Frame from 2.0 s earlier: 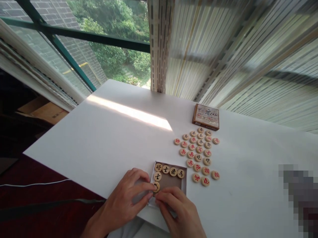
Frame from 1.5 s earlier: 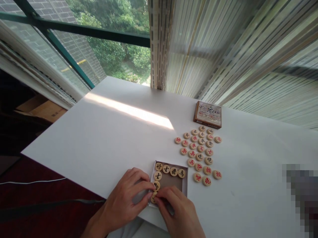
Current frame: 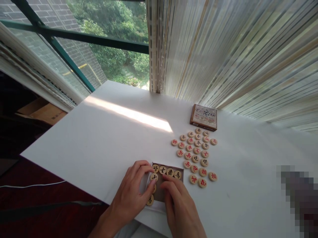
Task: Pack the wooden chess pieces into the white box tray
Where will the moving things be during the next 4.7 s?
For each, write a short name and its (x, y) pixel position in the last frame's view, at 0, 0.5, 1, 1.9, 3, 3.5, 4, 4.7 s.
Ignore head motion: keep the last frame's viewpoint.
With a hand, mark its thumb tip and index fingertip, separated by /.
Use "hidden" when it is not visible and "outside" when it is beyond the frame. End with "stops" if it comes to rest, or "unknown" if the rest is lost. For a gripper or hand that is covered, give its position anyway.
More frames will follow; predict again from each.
left hand: (151, 179)/(153, 171) (152, 174)/(154, 169) (154, 172)/(156, 167) (154, 170)/(156, 166) (152, 164)/(153, 162) stops
right hand: (170, 192)/(159, 190) (173, 194)/(163, 192) (177, 194)/(167, 186) (177, 195)/(167, 191) (220, 155)/(212, 148) (220, 155)/(212, 146) (220, 160)/(208, 159) (221, 159)/(209, 155)

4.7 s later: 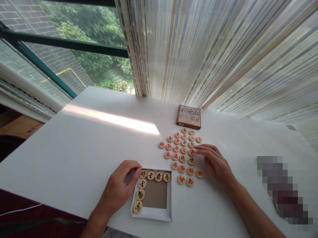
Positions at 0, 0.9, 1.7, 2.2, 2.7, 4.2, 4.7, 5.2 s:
wooden chess piece with black chariot character (車): (191, 145) (192, 145) (199, 148) (204, 151) (170, 193) (165, 193) (168, 197) (167, 198)
left hand: (139, 170)/(140, 169) (139, 170)/(140, 169) (139, 170)/(140, 169) (138, 169)/(140, 167) (156, 190)/(159, 187) (160, 198)/(166, 184) (163, 203)/(169, 192) (163, 204)/(168, 194)
right hand: (205, 156)/(194, 153) (205, 155)/(193, 149) (201, 153)/(199, 147) (205, 155)/(205, 147) (174, 200)/(175, 192) (173, 198)/(169, 188) (169, 199)/(168, 194) (172, 194)/(168, 195)

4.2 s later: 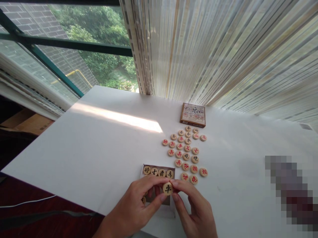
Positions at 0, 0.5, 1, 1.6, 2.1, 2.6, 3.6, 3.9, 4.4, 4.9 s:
wooden chess piece with black chariot character (車): (168, 189) (171, 193) (170, 194) (168, 188) (168, 188) (165, 192) (170, 189) (171, 187) (172, 190) (175, 195)
left hand: (163, 194)/(169, 181) (166, 199)/(172, 189) (167, 200)/(171, 190) (164, 193)/(168, 181) (165, 192)/(168, 181) (168, 193)/(167, 189) (162, 188)/(170, 182) (166, 193)/(171, 179) (167, 196)/(172, 184) (168, 200)/(174, 193)
right hand: (177, 195)/(173, 184) (172, 195)/(172, 190) (176, 191)/(171, 192) (173, 195)/(170, 184) (174, 195)/(170, 182) (171, 199)/(169, 189) (173, 195)/(171, 184) (174, 195)/(172, 181) (176, 194)/(172, 183) (173, 194)/(173, 191)

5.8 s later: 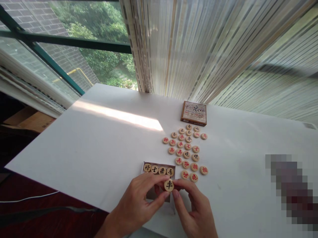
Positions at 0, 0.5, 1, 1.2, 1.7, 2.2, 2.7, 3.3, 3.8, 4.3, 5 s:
wooden chess piece with black chariot character (車): (169, 185) (169, 185) (167, 187) (165, 188) (167, 189) (168, 185) (171, 186) (172, 184) (168, 190) (163, 186) (157, 182)
left hand: (165, 191)/(169, 178) (164, 191)/(169, 179) (166, 190)/(167, 182) (167, 189)/(165, 185) (164, 185)/(167, 184) (161, 185)/(168, 178) (164, 191)/(171, 178) (145, 177)/(152, 166) (144, 177)/(150, 168) (144, 176)/(150, 170) (143, 176)/(148, 177)
right hand: (175, 192)/(172, 183) (175, 192)/(172, 183) (173, 194)/(171, 184) (172, 197)/(169, 188) (172, 194)/(169, 185) (173, 193)/(171, 183) (175, 192)/(173, 183) (173, 190)/(170, 187) (168, 191)/(168, 194) (168, 187)/(161, 184) (159, 189)/(155, 184)

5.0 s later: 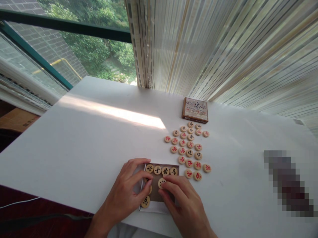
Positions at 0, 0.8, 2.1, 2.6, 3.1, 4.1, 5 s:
wooden chess piece with black chariot character (車): (162, 184) (157, 180) stops
left hand: (146, 178)/(152, 179) (144, 183)/(151, 177) (145, 182)/(154, 176) (146, 183)/(153, 177) (161, 143)/(164, 137) (167, 141)/(165, 143) (156, 163)/(157, 164)
right hand: (164, 191)/(161, 186) (163, 185)/(156, 184) (161, 184)/(157, 182) (173, 187)/(169, 184) (213, 167)/(210, 164) (209, 157)/(201, 156) (211, 158)/(201, 156)

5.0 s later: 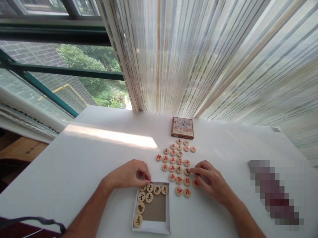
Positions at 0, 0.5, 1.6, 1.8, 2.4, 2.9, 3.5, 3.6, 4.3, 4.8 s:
wooden chess piece with black cannon character (炮): (187, 171) (187, 172) (194, 170) (198, 167) (202, 166) (202, 163) (188, 168) (181, 174) (168, 181) (168, 182)
left hand: (148, 182)/(150, 183) (147, 206)/(150, 183) (153, 180)/(147, 177) (151, 198)/(150, 181) (156, 196)/(154, 183) (157, 197)/(154, 183) (159, 177)/(155, 174) (159, 176)/(157, 173) (166, 188)/(167, 178) (165, 190)/(167, 178)
right hand: (198, 173)/(188, 171) (197, 173)/(188, 171) (195, 172)/(196, 170) (196, 170)/(198, 168) (200, 167)/(198, 162) (202, 165)/(198, 160) (189, 175)/(185, 165) (183, 179)/(179, 167) (171, 189)/(166, 176) (171, 187)/(168, 178)

